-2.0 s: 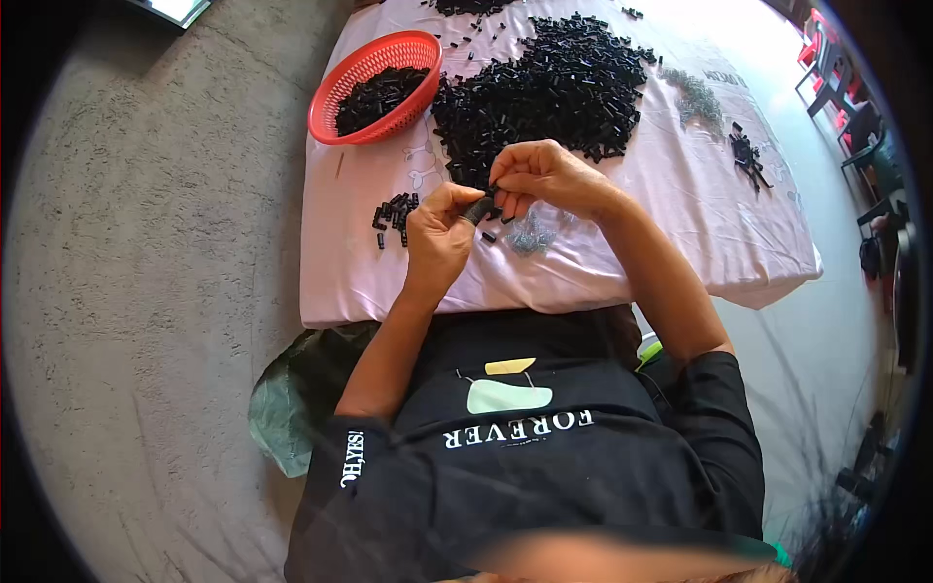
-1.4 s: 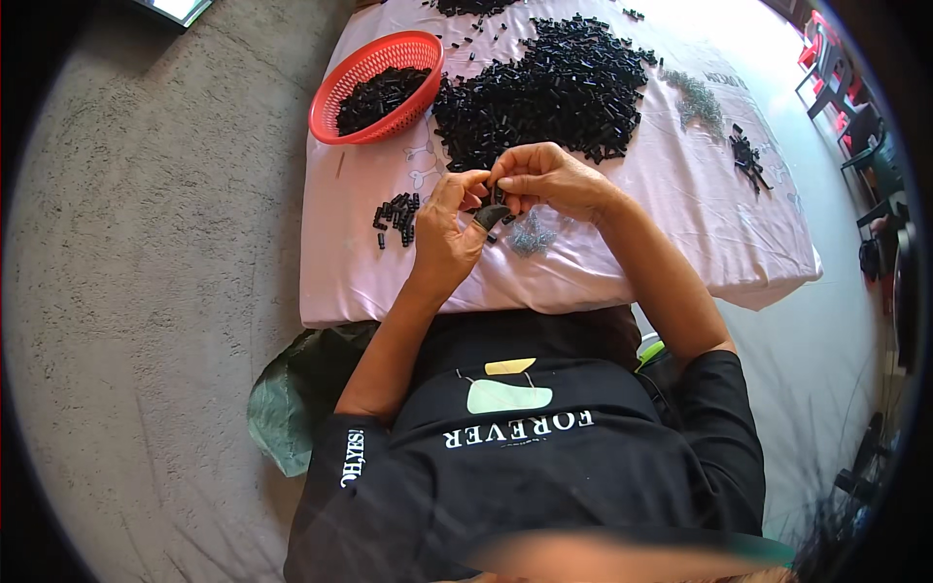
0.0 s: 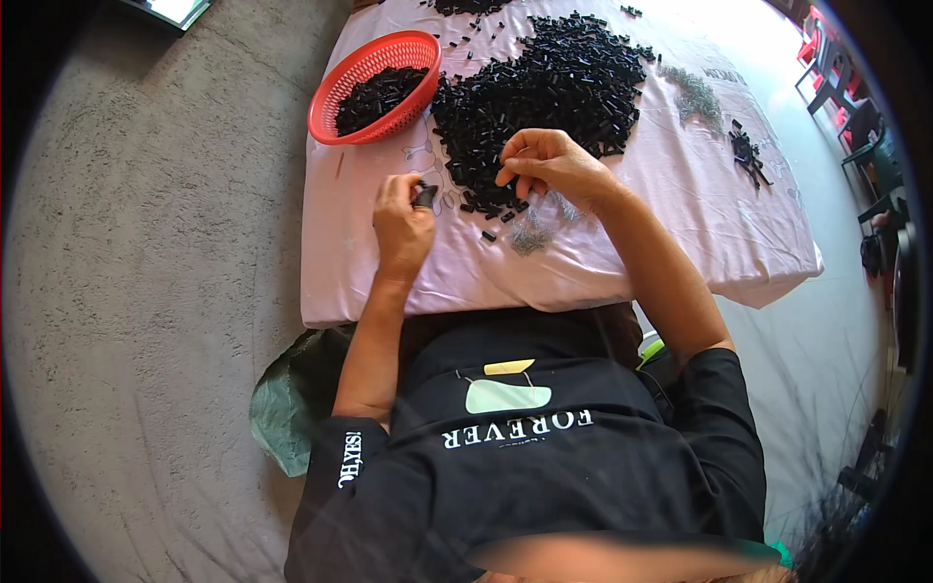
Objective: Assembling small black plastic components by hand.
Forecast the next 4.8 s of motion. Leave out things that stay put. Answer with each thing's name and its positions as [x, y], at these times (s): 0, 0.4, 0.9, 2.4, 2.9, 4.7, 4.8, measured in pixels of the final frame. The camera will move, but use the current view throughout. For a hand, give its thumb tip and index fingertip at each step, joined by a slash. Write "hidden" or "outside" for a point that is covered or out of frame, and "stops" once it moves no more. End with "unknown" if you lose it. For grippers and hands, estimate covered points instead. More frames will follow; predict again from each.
small black plastic component: [418, 188] [406, 188] [390, 189] stops
left hand: [419, 196]/[418, 178] [411, 203]/[416, 185] [494, 226]/[499, 216] [485, 222]/[497, 210] [467, 195]/[471, 176] [486, 198]/[485, 187] [485, 196]/[484, 185]
right hand: [508, 164]/[503, 164] [516, 168]/[523, 174] [511, 169]/[519, 175] [512, 166]/[503, 151] [502, 191]/[488, 177] [505, 194]/[496, 191] [505, 194]/[496, 190]

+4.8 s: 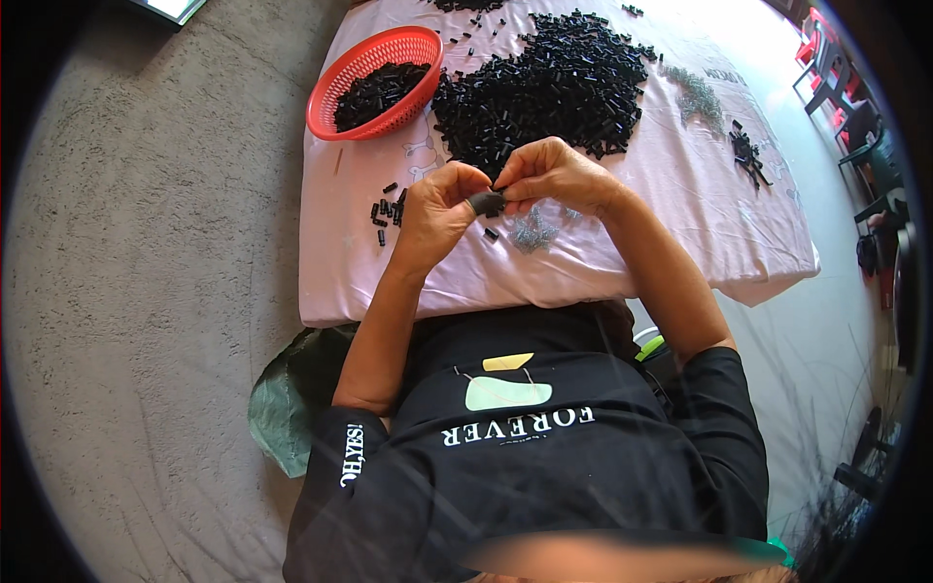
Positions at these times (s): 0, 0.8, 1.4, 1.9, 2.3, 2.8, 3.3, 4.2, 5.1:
small black plastic component: [493, 188] [502, 173] [496, 179] [497, 183] [499, 190] [500, 193] [500, 196] [505, 206] [414, 193]
left hand: [486, 195]/[486, 184] [470, 215]/[478, 205] [473, 198]/[483, 175] [476, 206]/[485, 187] [483, 217]/[491, 197] [493, 211]/[489, 194] [493, 217]/[501, 179] [493, 222]/[507, 192] [414, 210]/[415, 186]
right hand: [507, 193]/[498, 189] [507, 172]/[498, 169] [508, 173]/[499, 171] [506, 178]/[495, 177] [507, 184]/[494, 183] [505, 184]/[491, 184] [505, 189]/[493, 175] [510, 197]/[500, 185] [512, 154]/[512, 159]

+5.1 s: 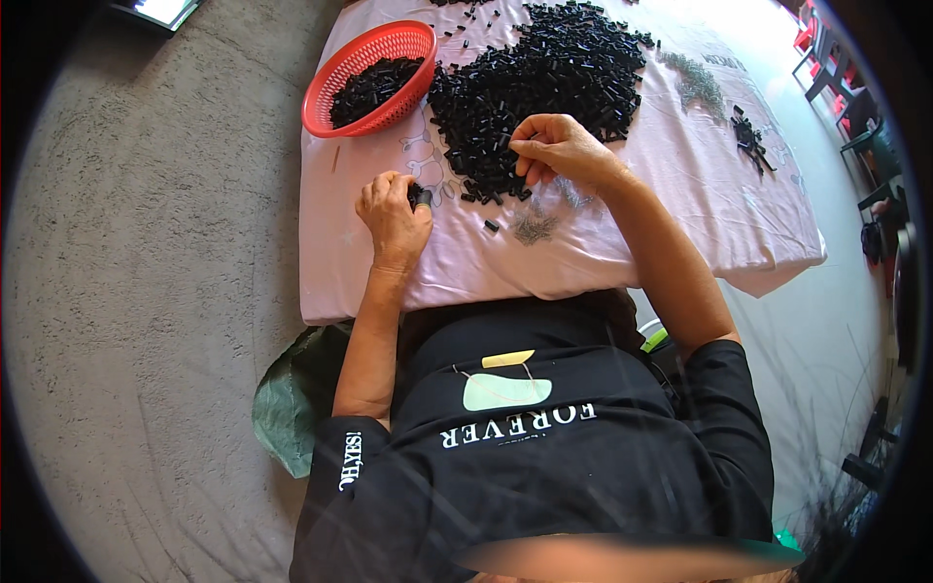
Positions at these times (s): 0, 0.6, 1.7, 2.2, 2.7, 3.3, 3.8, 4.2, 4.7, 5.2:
left hand: [414, 204]/[414, 180] [476, 208]/[495, 196] [481, 186]/[487, 174] [484, 200]/[494, 184] [492, 227]/[501, 220] [485, 218]/[493, 205] [487, 199]/[484, 187] [477, 203]/[483, 185] stops
right hand: [510, 144]/[511, 150] [511, 157]/[510, 162] [506, 175]/[498, 171] [504, 169]/[501, 165] [504, 160]/[503, 160] [505, 175]/[501, 173] [506, 178]/[497, 178] stops

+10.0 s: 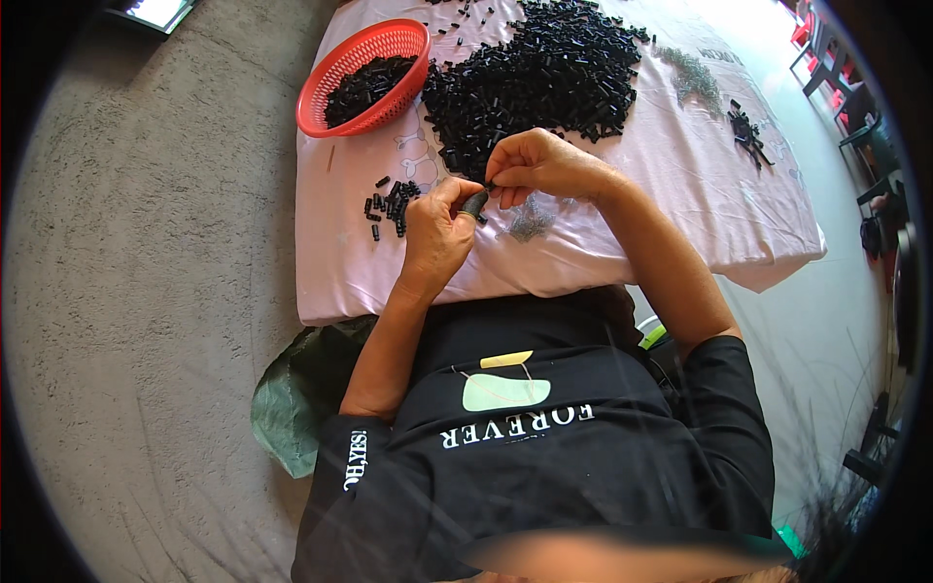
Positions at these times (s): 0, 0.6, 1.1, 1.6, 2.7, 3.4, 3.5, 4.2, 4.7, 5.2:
small black plastic component: [488, 187] [495, 168] [494, 170] [493, 171] [490, 177] [491, 177] [490, 178] [488, 187] stops
left hand: [469, 203]/[478, 191] [457, 209]/[467, 199] [464, 207]/[474, 198] [448, 203]/[469, 179] [470, 200]/[484, 181] [467, 201]/[483, 181] [472, 200]/[482, 179] [480, 207]/[492, 169] [483, 204]/[495, 174] [474, 201]/[480, 172]
right hand: [495, 182]/[490, 185] [499, 164]/[493, 165] [497, 166]/[492, 169] [498, 166]/[491, 170] [495, 167]/[490, 171] [494, 169]/[487, 172] [493, 170]/[486, 173] [493, 177]/[481, 162] [495, 184]/[484, 170] [493, 183]/[481, 175]

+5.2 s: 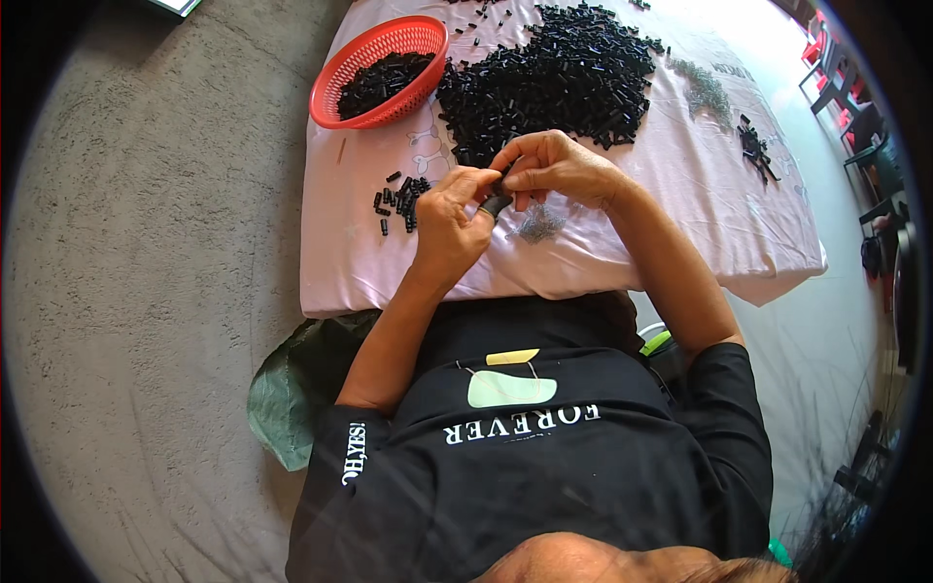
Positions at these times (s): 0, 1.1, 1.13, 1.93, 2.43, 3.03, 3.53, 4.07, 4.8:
left hand: [487, 201]/[494, 172] [481, 210]/[490, 198] [483, 208]/[491, 197] [495, 233]/[499, 221] [491, 198]/[489, 190] [475, 203]/[486, 192] [474, 206]/[485, 192] [480, 191]/[487, 171] [479, 199]/[493, 180]
right hand: [507, 183]/[494, 175] [508, 192]/[506, 188] [508, 195]/[506, 190] [513, 176]/[501, 177] [511, 183]/[500, 181] [509, 170]/[500, 171] stops

